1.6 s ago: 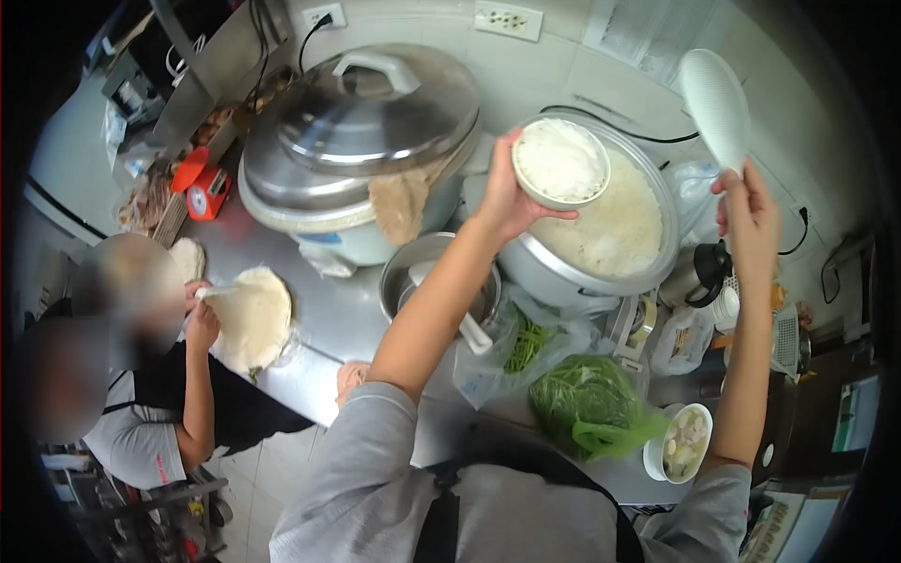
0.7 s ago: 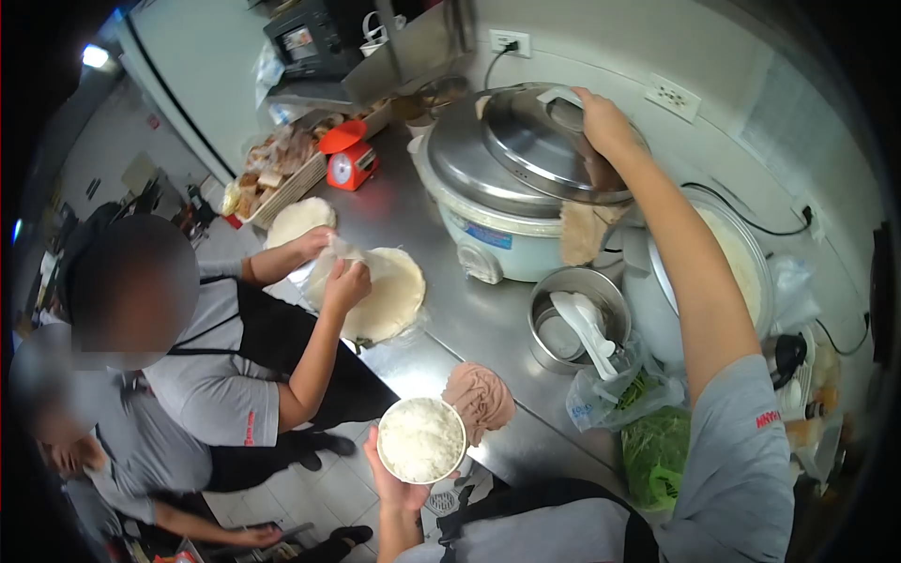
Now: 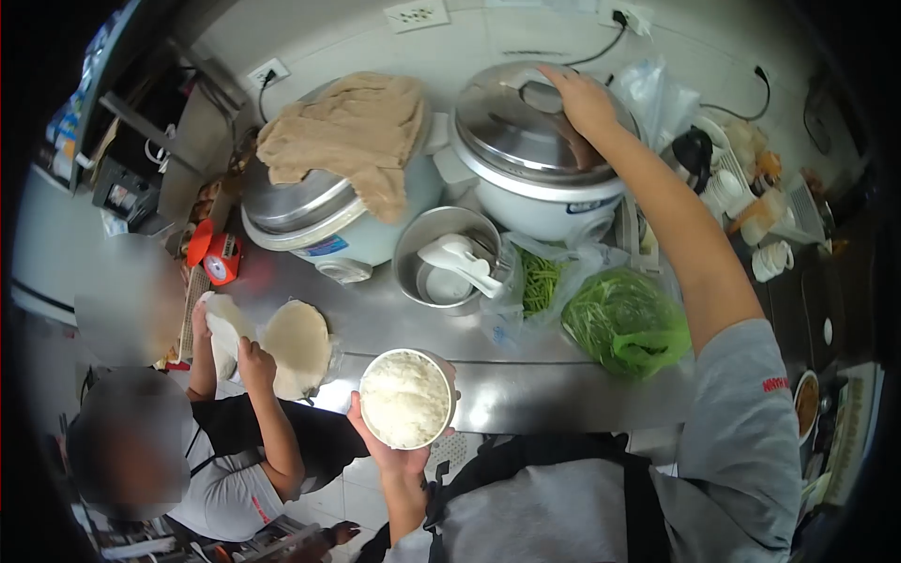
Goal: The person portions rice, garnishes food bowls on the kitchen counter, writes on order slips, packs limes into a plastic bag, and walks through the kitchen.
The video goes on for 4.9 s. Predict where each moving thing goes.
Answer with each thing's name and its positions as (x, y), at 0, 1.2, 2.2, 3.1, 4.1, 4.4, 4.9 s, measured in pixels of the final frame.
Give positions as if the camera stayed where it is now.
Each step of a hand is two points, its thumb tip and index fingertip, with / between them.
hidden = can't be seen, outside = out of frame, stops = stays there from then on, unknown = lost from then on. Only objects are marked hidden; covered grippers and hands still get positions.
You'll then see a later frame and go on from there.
small bowl of white rice: (405, 400) (744, 366) (837, 311) (830, 294) stops
wooden clothespin: hidden hidden hidden (870, 364) (829, 302) (802, 255) (802, 255)
left hand: (347, 396)/(400, 366) (729, 337)/(735, 337) (832, 288)/(833, 299) (821, 271)/(815, 275) (830, 329)/(828, 334) (834, 346)/(834, 346) unknown
right hand: (567, 95)/(545, 67) (831, 336)/(830, 318) (853, 341)/(863, 324) (870, 365)/(870, 364) (842, 296)/(848, 300) (845, 312)/(846, 306) (779, 351)/(779, 351)

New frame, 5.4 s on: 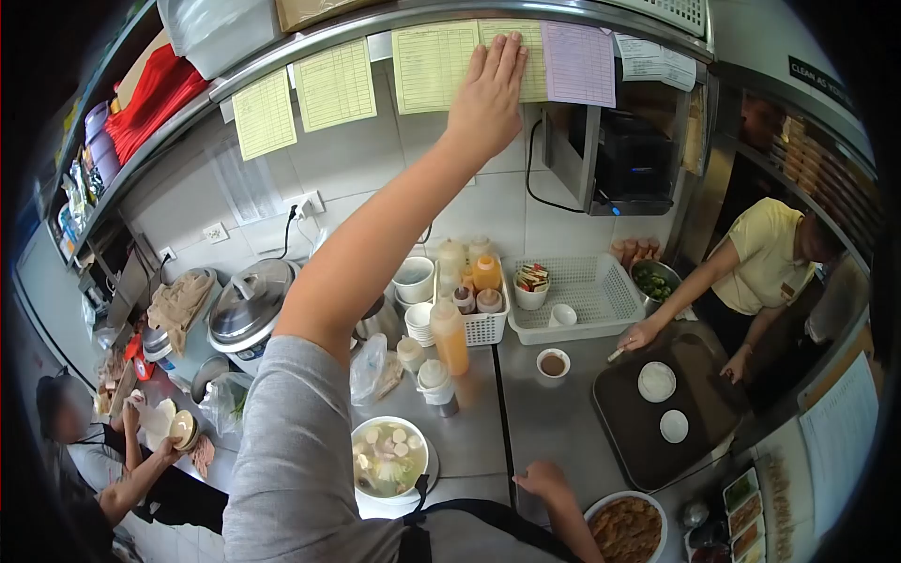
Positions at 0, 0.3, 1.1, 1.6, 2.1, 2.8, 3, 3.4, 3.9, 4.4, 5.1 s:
wooden clothespin: (617, 353) (617, 353) (617, 353) (617, 353) (617, 353) (617, 353) (617, 353) (617, 353) (617, 353) (680, 392) (775, 455)
left hand: (513, 103)/(520, 50) (513, 112)/(521, 51) (447, 20)/outside unknown

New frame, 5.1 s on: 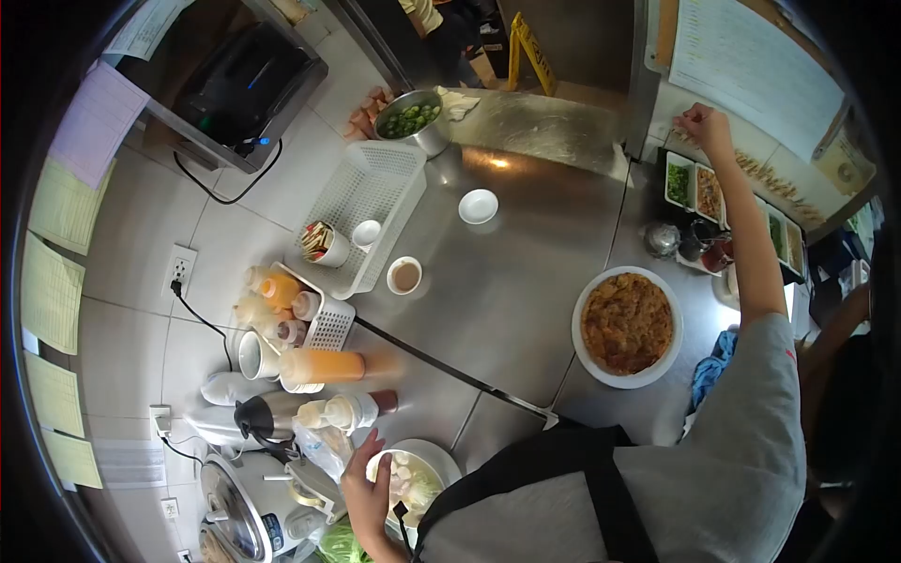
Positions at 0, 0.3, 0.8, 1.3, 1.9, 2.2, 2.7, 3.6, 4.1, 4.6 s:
white plate with omelette: (626, 325) (626, 325) (626, 325) (626, 324) (598, 337) (597, 339) (597, 340) (598, 336) (587, 344) (568, 353)
blue cloth: (715, 366) (715, 366) (715, 366) (715, 366) (715, 366) (715, 366) (715, 366) (715, 366) (715, 366) (680, 386)
left hand: (388, 457)/(375, 434) (435, 435)/(426, 404) (553, 407)/(554, 376) (583, 357)/(569, 328) (555, 366)/(546, 340) (554, 368)/(538, 337) (555, 368)/(536, 336) (556, 365)/(544, 338) (545, 377)/(533, 355) (523, 393)/(511, 371)
right hand: (675, 118)/(686, 121) (676, 126)/(683, 126) (670, 245)/(663, 240) (667, 283)/(660, 278) (643, 297)/(630, 284) (643, 298)/(630, 284) (643, 300)/(627, 293) (647, 300)/(639, 279) (717, 367)/(720, 354) (675, 341)/(689, 343)

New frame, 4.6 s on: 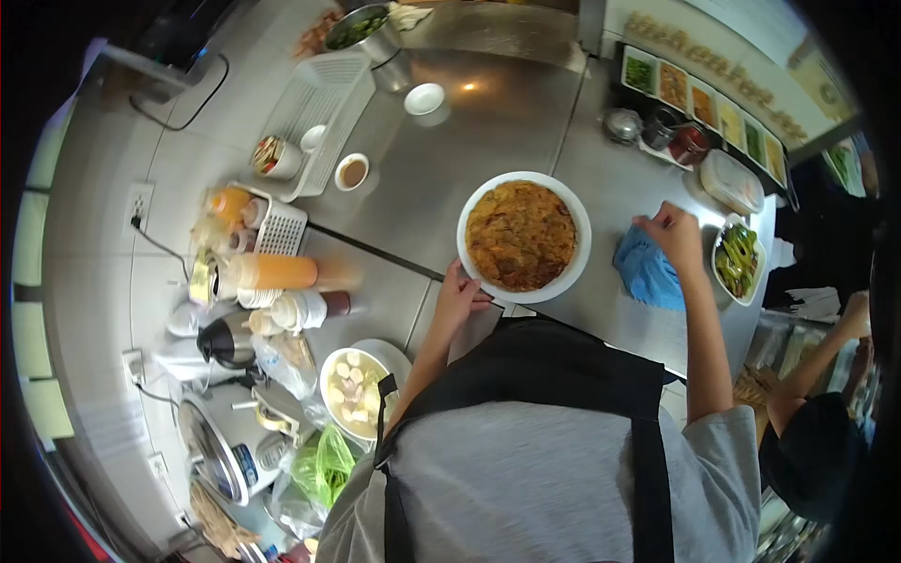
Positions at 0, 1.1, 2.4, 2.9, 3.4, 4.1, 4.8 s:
white plate with omelette: (522, 236) (521, 240) (522, 240) (537, 223) (535, 227) (549, 222) (548, 220)
blue cloth: (649, 267) (560, 160) (607, 232) (609, 272) (629, 323) (624, 291) (661, 283)
left hand: (475, 279)/(462, 258) (481, 197)/(477, 196) (466, 221)/(462, 226) (544, 288)/(552, 288) (506, 293)/(488, 273) (526, 281)/(512, 270) (509, 272)/(487, 262)
right hand: (641, 220)/(658, 224) (553, 188)/(566, 183) (581, 247)/(593, 262) (562, 285)/(574, 291) (631, 332)/(638, 330) (616, 299)/(623, 291) (749, 71)/(745, 66)

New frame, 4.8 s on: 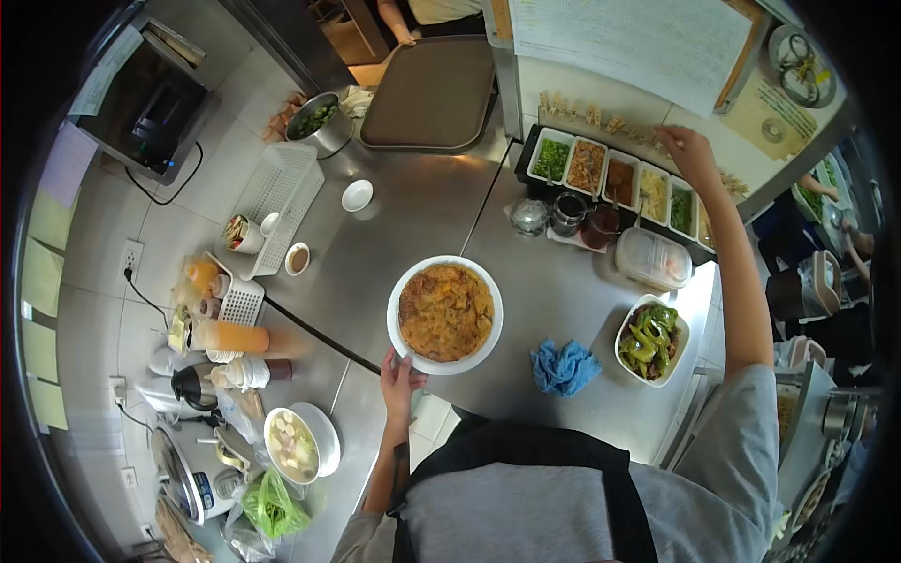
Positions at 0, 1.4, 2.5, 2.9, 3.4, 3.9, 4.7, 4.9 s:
wooden clothespin: (659, 139) (505, 280) stops
left hand: (408, 359)/(395, 348) (407, 359)/(395, 343) (408, 326)/(400, 305) (405, 328)/(397, 309) (389, 324)/(383, 305) (394, 318)/(388, 298) (404, 319)/(399, 299) (406, 311)/(400, 290)
right hand: (661, 136)/(658, 130) (512, 271)/(515, 272) (688, 220)/(684, 215) (686, 224)/(682, 218) (681, 204)/(682, 199) (704, 188)/(704, 187) (791, 257)/(793, 248) (861, 315)/(873, 298)

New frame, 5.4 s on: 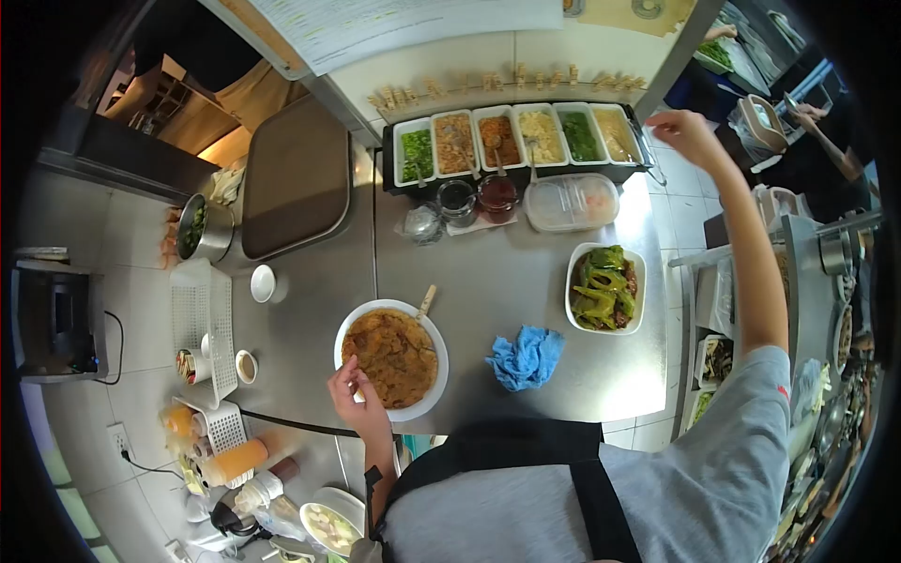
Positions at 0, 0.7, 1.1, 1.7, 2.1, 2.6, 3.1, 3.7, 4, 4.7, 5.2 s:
green herb sprig: hidden (588, 119) (580, 118) (585, 122) (584, 134) (604, 112) (605, 108) (639, 103) (630, 102) (404, 359) (367, 386)
left hand: (360, 376)/(354, 360) (352, 396)/(341, 380) (354, 388)/(343, 372) (355, 385)/(344, 367) (358, 379)/(349, 361) (440, 267)/(446, 245) (582, 129)/(578, 122) (586, 119)/(582, 107) (622, 112)/(613, 109) (405, 363)/(408, 364) (344, 404)/(331, 393)
right hand: (660, 131)/(653, 122) (595, 119)/(597, 116) (587, 102)/(583, 102) (591, 107)/(586, 105) (593, 123)/(592, 108) (605, 103)/(602, 92) (616, 103)/(614, 94) (648, 99)/(643, 91) (639, 95)/(631, 87) (408, 339)/(397, 333) (452, 357)/(446, 331)

